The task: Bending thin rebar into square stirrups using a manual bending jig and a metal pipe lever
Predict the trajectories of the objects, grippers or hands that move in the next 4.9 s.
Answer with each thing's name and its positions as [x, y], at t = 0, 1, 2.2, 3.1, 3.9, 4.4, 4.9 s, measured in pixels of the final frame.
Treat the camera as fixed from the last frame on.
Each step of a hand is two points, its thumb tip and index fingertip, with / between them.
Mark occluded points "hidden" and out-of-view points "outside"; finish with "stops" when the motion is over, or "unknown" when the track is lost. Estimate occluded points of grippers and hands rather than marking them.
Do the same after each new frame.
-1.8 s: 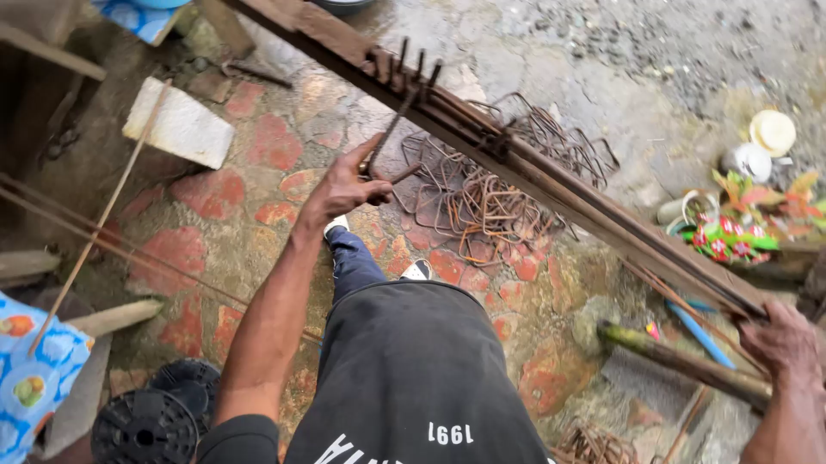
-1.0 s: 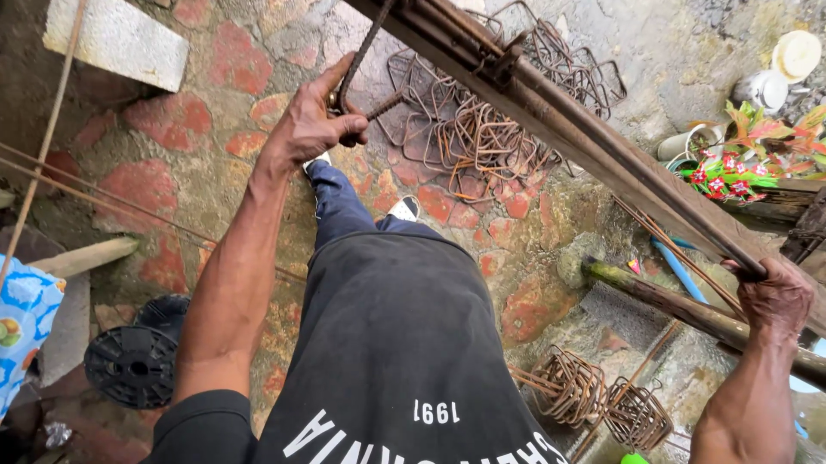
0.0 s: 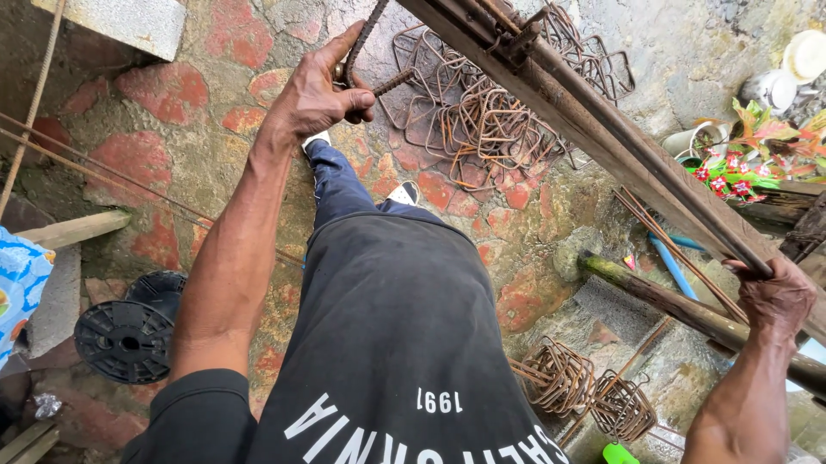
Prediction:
bent ribbed rebar piece: [369, 26] [374, 19] outside [383, 9] outside outside [368, 8]
metal pipe lever: [653, 157] [656, 155] [658, 157] hidden hidden [560, 253] [427, 278]
left hand: [372, 102]/[362, 22] [376, 100]/[365, 21] [376, 97]/[362, 17] [359, 80]/[364, 79] [349, 76]/[354, 77] [332, 86]/[341, 82] [343, 103]/[356, 100]
right hand: [724, 253]/[763, 283] [729, 254]/[748, 269] [721, 250]/[745, 277] unknown

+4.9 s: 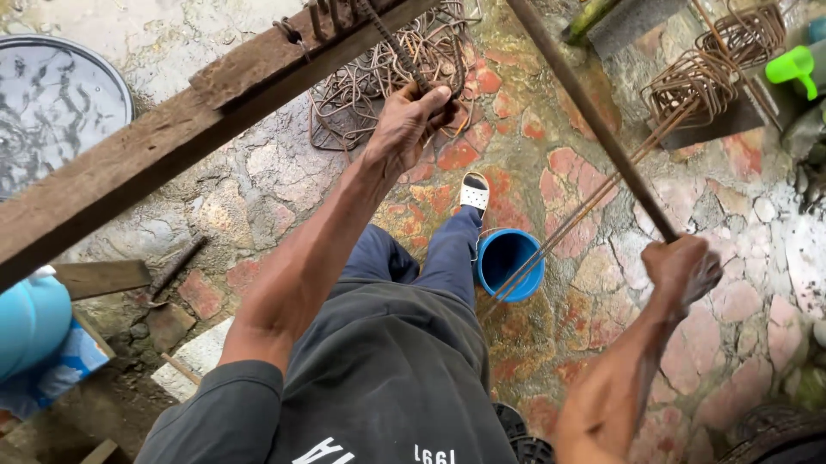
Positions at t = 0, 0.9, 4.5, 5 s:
bent ribbed rebar piece: [385, 32] [379, 14] [368, 20] [361, 36]
metal pipe lever: [594, 119] [551, 174] hidden hidden
left hand: [450, 90]/[444, 85] [451, 94]/[446, 95] [425, 97]/[434, 99] [419, 103]/[423, 105]
right hand: [661, 253]/[665, 244] [596, 250]/[604, 260] unknown

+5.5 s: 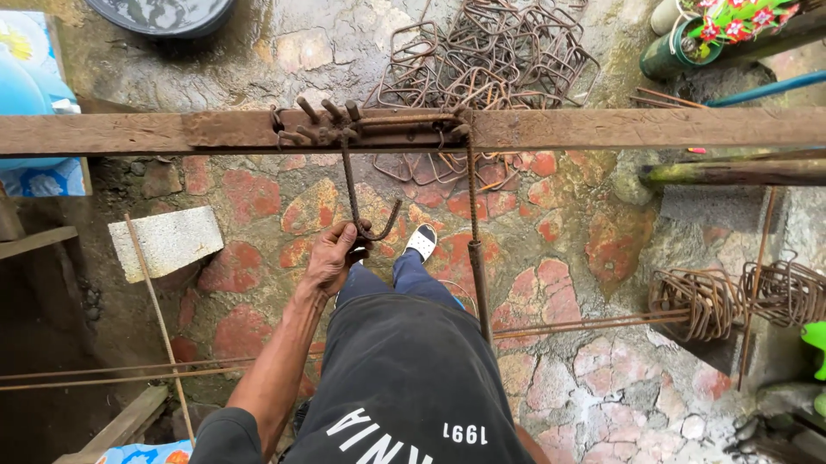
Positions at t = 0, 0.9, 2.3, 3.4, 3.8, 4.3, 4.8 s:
bent ribbed rebar piece: [345, 144] [345, 147] [354, 138] [303, 166] [322, 157] [341, 155] [337, 153]
metal pipe lever: hidden [462, 350] [487, 278] [565, 309] [603, 264] [671, 98] [640, 102]
left hand: [355, 225]/[367, 225] [332, 212]/[347, 213] [345, 163]/[360, 161] [213, 184]/[313, 200] [302, 198]/[327, 202] [342, 201]/[362, 196] [336, 199]/[354, 190]

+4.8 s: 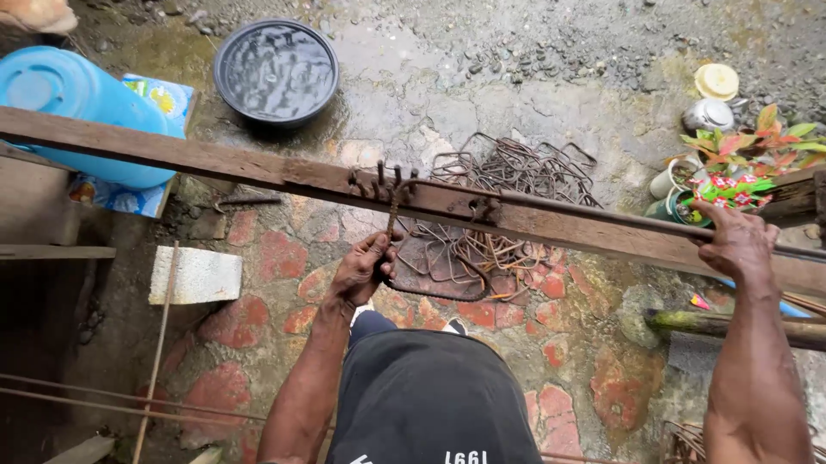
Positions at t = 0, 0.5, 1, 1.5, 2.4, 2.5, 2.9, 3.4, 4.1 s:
bent ribbed rebar piece: [395, 202] [393, 206] [400, 204] [400, 200] [400, 204] [399, 205] [392, 222] [431, 291] [425, 293]
right hand: [710, 252]/[691, 202] [671, 259]/[676, 221] [727, 269]/[752, 240] [785, 273]/[802, 266] [753, 268]/[796, 277] [754, 272]/[794, 281] [753, 271]/[798, 278] [757, 269]/[795, 271] [753, 284]/[797, 282]

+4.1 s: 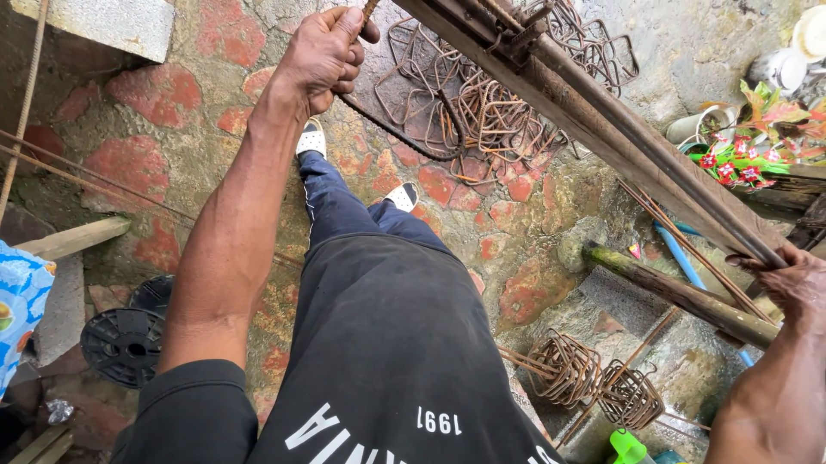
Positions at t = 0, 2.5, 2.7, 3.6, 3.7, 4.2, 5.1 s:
bent ribbed rebar piece: [390, 130] outside outside outside outside outside outside
metal pipe lever: [661, 155] hidden [588, 249] [387, 251] [390, 247] [385, 231] [361, 327]
left hand: [360, 7]/[368, 37] outside/[393, 14] outside/[378, 23] [362, 33]/[366, 54] [361, 34]/[369, 54] [353, 28]/[361, 53] [355, 23]/[362, 49]

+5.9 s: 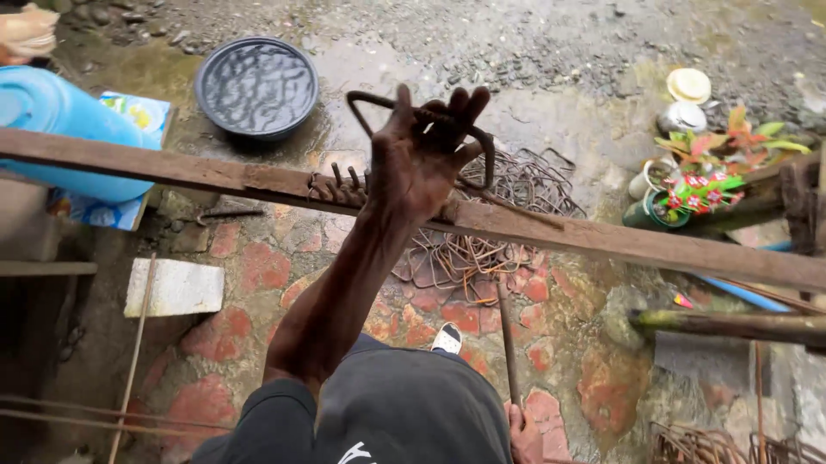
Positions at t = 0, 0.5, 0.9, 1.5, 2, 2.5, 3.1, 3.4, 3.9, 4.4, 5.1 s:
bent ribbed rebar piece: [419, 116] [338, 220] [326, 205] [328, 192] [341, 210] [343, 215] [344, 211] [347, 216] stops
metal pipe lever: [508, 351] [526, 348] [504, 325] [456, 319] [452, 317] [451, 304] [457, 304] [466, 314] [563, 299] [569, 375] [578, 368]
left hand: [402, 85]/[436, 107] [386, 257]/[409, 261] [313, 233]/[333, 227] [316, 218]/[332, 220] [324, 238]/[340, 241] [329, 235]/[344, 241] [338, 226]/[342, 232] [337, 244]/[348, 254] [345, 250]/[358, 256] [340, 248]/[353, 258] [339, 246]/[353, 255]
right hand: [513, 405]/[509, 418] [536, 403]/[538, 397] [512, 385]/[512, 395] [477, 380]/[489, 401] [475, 385]/[470, 395] [466, 371]/[464, 390] [474, 372]/[467, 381] [485, 378]/[486, 390] [590, 378]/[593, 386] [556, 372]/[561, 380] [572, 356]/[568, 365]

